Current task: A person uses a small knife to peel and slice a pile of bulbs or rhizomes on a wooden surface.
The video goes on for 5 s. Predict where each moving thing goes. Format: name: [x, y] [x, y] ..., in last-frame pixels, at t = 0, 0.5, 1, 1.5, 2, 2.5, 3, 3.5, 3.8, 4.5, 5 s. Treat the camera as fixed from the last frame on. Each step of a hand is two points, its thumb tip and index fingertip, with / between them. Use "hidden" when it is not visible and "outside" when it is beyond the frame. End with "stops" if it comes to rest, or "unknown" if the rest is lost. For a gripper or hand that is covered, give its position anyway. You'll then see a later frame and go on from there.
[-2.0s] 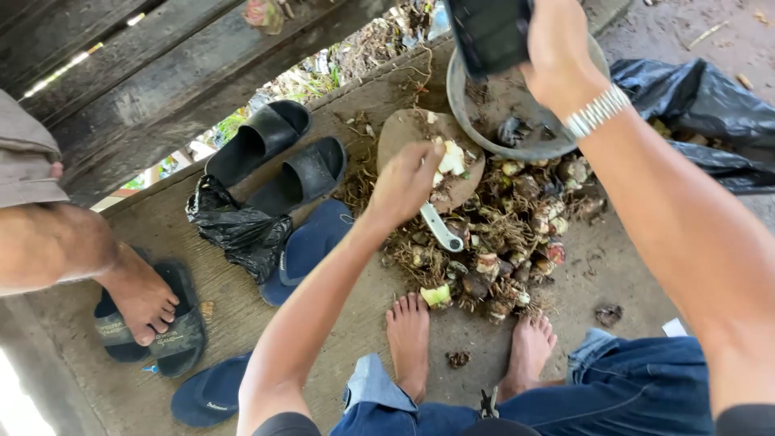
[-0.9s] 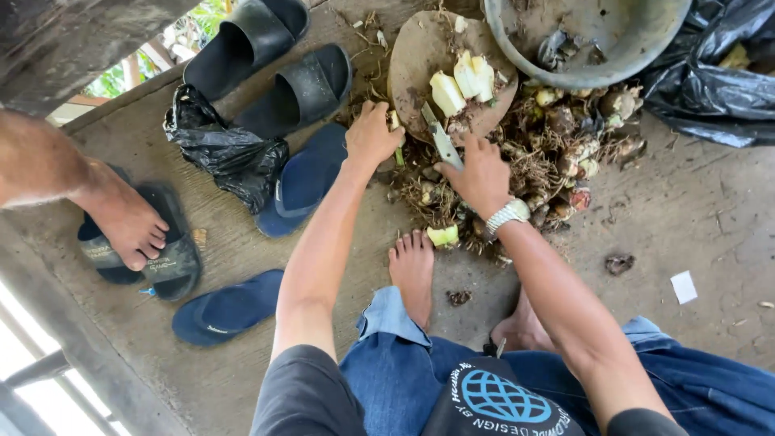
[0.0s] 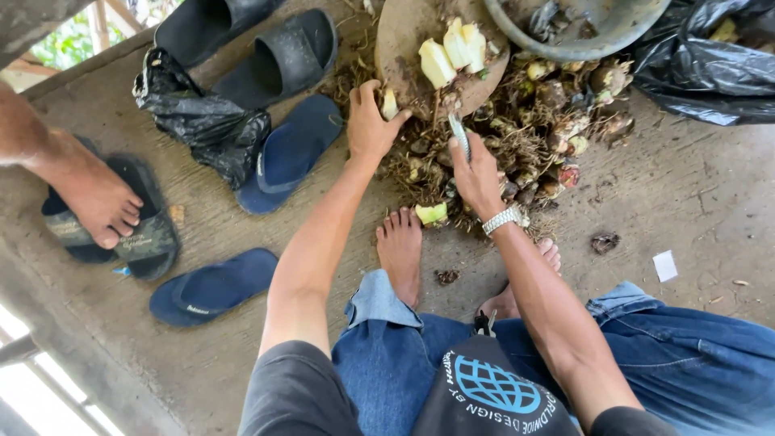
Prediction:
small knife with pale handle: [458, 131] [459, 129] [456, 118] [430, 91] [442, 125] [435, 124] [432, 118] stops
small partly peeled bulb: [389, 104] [386, 108] [415, 97] [410, 98] stops
left hand: [407, 111]/[376, 87] [391, 118]/[376, 103] [410, 123]/[416, 81] [401, 98]/[388, 107] [399, 92]/[405, 73] [396, 93]/[404, 76] [412, 111]/[407, 75] [410, 114]/[401, 77] stops
right hand: [450, 140]/[457, 137] [462, 139]/[461, 145] [458, 125]/[454, 135] [432, 99]/[433, 101] [442, 132]/[448, 133] [437, 132]/[445, 133] [436, 129]/[445, 130] [436, 128]/[444, 126] [436, 128]/[444, 126] stops

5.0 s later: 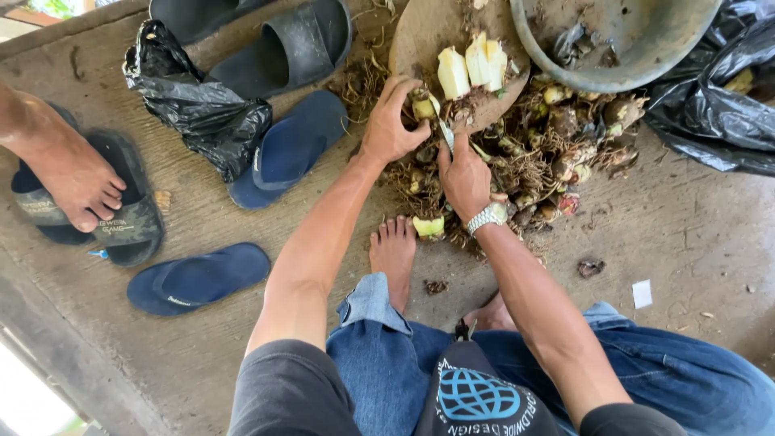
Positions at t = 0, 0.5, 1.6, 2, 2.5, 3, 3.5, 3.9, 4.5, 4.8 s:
small knife with pale handle: [443, 127] [442, 136] [445, 136] [442, 133] [443, 137] [445, 139] [447, 132] [458, 147] [446, 119] [444, 118]
small partly peeled bulb: [424, 105] [423, 105] [425, 104] [425, 105] [427, 109] [427, 105] [427, 94] stops
left hand: [425, 125]/[419, 83] [420, 123]/[417, 80] [427, 123]/[418, 83] [426, 123]/[418, 83] [427, 127]/[420, 88] [429, 122]/[420, 82] [430, 110]/[418, 70] [430, 107]/[421, 69] [427, 110]/[420, 69] [425, 111]/[420, 69]
right hand: [445, 145]/[455, 144] [442, 152]/[454, 155] [445, 146]/[457, 149] [442, 146]/[453, 150] [444, 151]/[455, 153] [446, 156]/[455, 162] [448, 144]/[463, 137] [456, 158]/[465, 169] [446, 133]/[459, 131] [445, 133]/[460, 127]

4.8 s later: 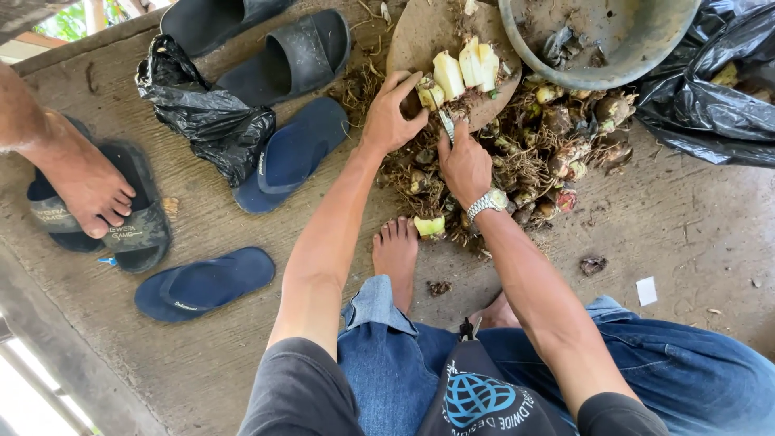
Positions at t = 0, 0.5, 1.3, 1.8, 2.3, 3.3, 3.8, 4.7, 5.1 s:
small knife with pale handle: [444, 120] [445, 120] [458, 133] [442, 124] [443, 125] [447, 132] [447, 134] [444, 125] [444, 126]
right hand: [446, 134]/[460, 128] [444, 132]/[457, 136] [456, 143]/[466, 150] [443, 136]/[456, 136] [443, 135]/[454, 139] [446, 142]/[459, 138] [449, 147]/[464, 140] [444, 137]/[457, 132] [445, 138]/[456, 141]

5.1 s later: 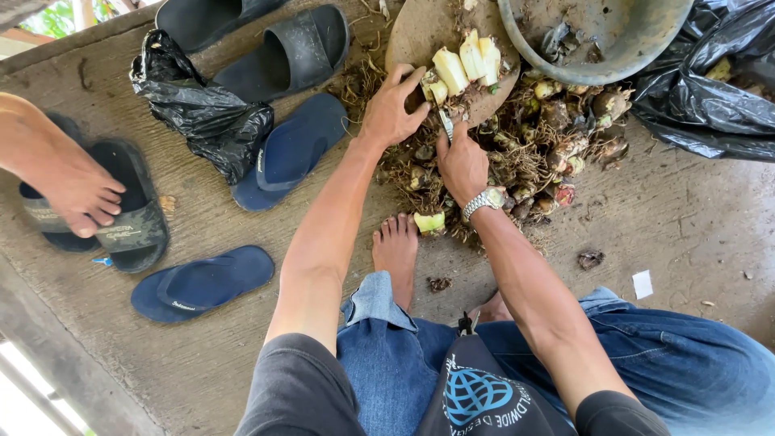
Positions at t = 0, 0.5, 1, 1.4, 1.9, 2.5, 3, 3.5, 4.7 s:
small knife with pale handle: [444, 121] [447, 131] [463, 137] [477, 137] [499, 136] [495, 132] [481, 105] [476, 95] [452, 119]
small partly peeled bulb: [434, 87] [432, 86] [438, 99] [432, 115] [436, 109] [442, 101] [448, 118] [443, 96] [430, 94]
long peeled pale bulb: [451, 71] [451, 71] [451, 71] [451, 71] [496, 60] hidden hidden hidden hidden
left hand: [425, 108]/[423, 68] [426, 106]/[422, 67] [433, 110]/[428, 56] [418, 124]/[429, 102] [484, 85]/[477, 75] [438, 110]/[433, 85] [440, 133]/[446, 94] [447, 114]/[436, 75] [427, 114]/[421, 74]
right hand: [445, 133]/[456, 136] [447, 142]/[460, 146] [460, 148]/[462, 163] [471, 142]/[468, 158] [491, 145]/[483, 157] [487, 139]/[480, 152] [462, 120]/[469, 125] [457, 114]/[469, 104] [452, 136]/[461, 133]

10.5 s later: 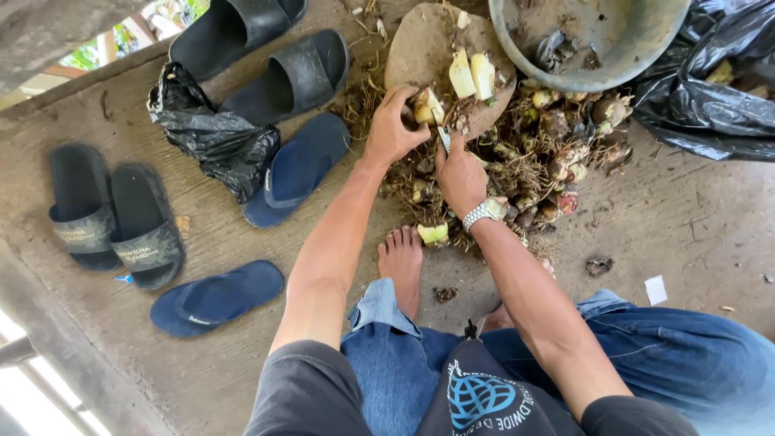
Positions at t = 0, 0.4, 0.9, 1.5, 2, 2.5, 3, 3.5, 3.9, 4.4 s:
small knife with pale handle: [442, 136] [442, 133] [454, 149] [447, 126] [446, 126] [447, 122] [446, 120] [452, 139] [460, 152] [454, 127]
right hand: [441, 143]/[454, 148] [442, 146]/[455, 146] [455, 160]/[465, 172] [446, 138]/[461, 141] [446, 139]/[460, 139] [447, 134]/[461, 137] [447, 133]/[464, 138] [452, 153]/[469, 137] [460, 164]/[470, 174] [453, 138]/[468, 141]

